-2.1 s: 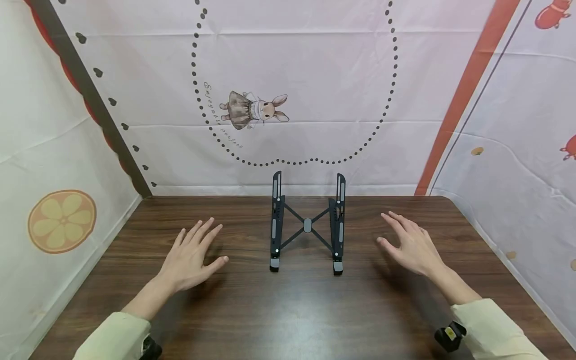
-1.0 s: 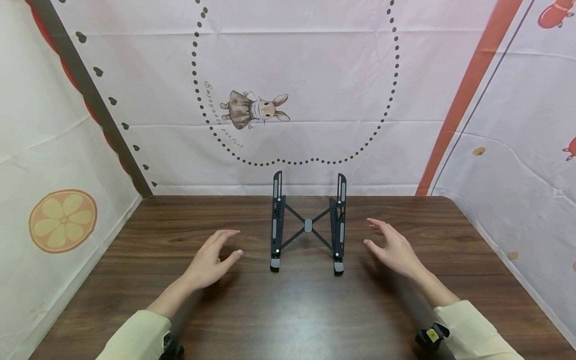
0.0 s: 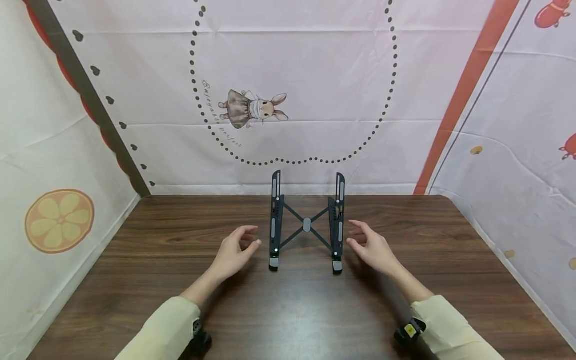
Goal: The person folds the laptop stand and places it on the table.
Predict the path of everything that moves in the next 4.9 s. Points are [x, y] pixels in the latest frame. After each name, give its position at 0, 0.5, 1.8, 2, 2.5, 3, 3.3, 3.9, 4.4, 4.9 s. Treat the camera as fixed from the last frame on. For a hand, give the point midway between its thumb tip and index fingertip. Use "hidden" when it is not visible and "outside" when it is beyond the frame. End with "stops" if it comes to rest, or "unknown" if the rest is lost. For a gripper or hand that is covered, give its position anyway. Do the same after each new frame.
black folding laptop stand: [307, 225] [307, 225] [307, 225] [306, 225] [299, 225] stops
left hand: [255, 236] [259, 230] [269, 228] [268, 228] [261, 230] stops
right hand: [347, 231] [342, 230] [337, 231] [336, 231] [329, 230] [325, 230] stops

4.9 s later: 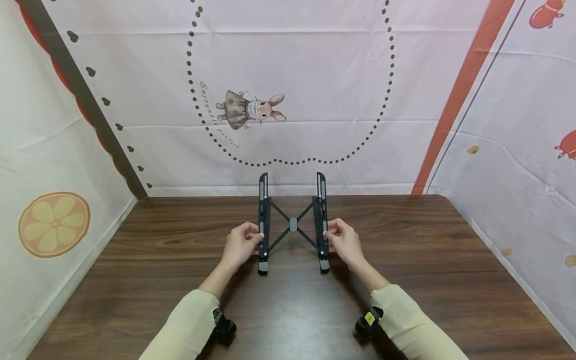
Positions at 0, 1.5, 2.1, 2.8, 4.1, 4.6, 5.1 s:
left hand: [258, 234] [263, 234] [266, 233] [269, 234] [275, 235] stops
right hand: [321, 230] [318, 230] [316, 230] [311, 230] [306, 231] stops

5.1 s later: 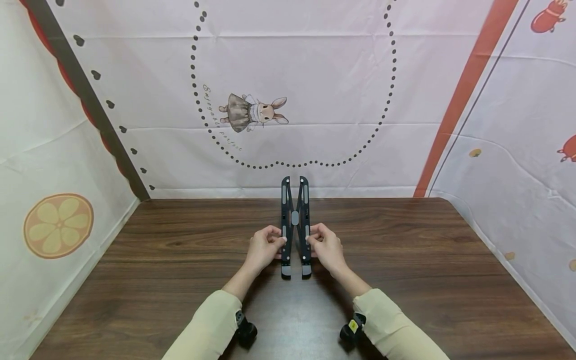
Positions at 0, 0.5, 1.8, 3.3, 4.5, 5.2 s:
left hand: [281, 237] [282, 238] [290, 238] [292, 257] [294, 264] [286, 263]

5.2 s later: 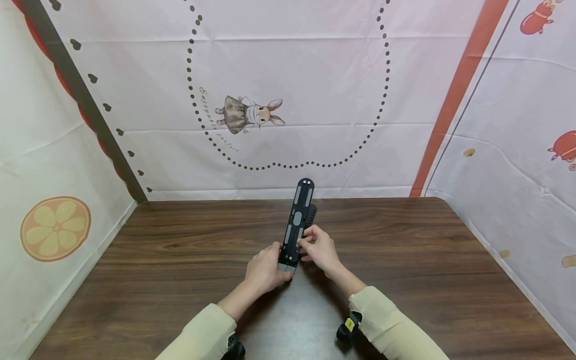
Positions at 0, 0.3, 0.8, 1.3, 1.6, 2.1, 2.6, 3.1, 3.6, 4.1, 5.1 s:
left hand: [283, 263] [281, 262] [277, 259] [273, 257] [273, 256] [273, 257] [273, 257] [273, 257] [272, 262] [270, 262] [255, 254]
right hand: [296, 240] [295, 240] [294, 242] [296, 242] [306, 236] [323, 216] [325, 195] [324, 195] stops

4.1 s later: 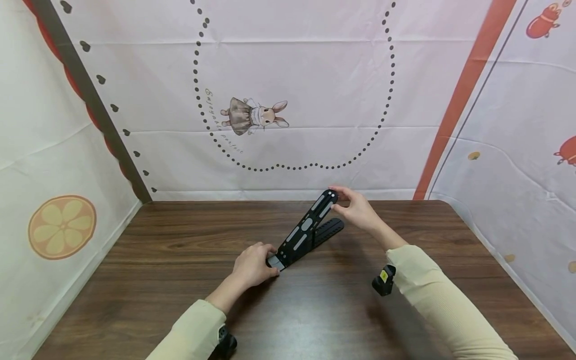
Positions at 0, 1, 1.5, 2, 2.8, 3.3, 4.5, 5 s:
black folding laptop stand: [307, 224] [299, 223] [296, 222] [293, 221] stops
left hand: [274, 263] [258, 255] [254, 250] [250, 242] [249, 236] [267, 233] [268, 226] [268, 226]
right hand: [328, 197] [325, 199] [322, 199] [320, 202] [318, 202] [318, 202] [317, 201] [322, 208]

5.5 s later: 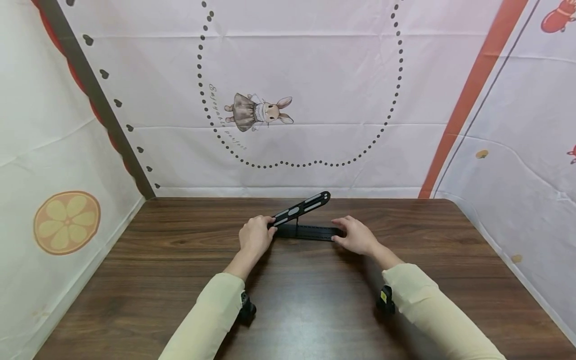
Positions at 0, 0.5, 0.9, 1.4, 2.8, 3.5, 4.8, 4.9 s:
black folding laptop stand: [295, 215] [295, 215] [295, 216] [297, 219] [299, 224] [298, 228] [304, 226] [305, 226]
left hand: [272, 224] [272, 224] [271, 224] [275, 222] [279, 218] [281, 218] [290, 218] [292, 218]
right hand: [329, 230] [332, 234] [332, 238] [333, 247] [329, 272] [318, 277] stops

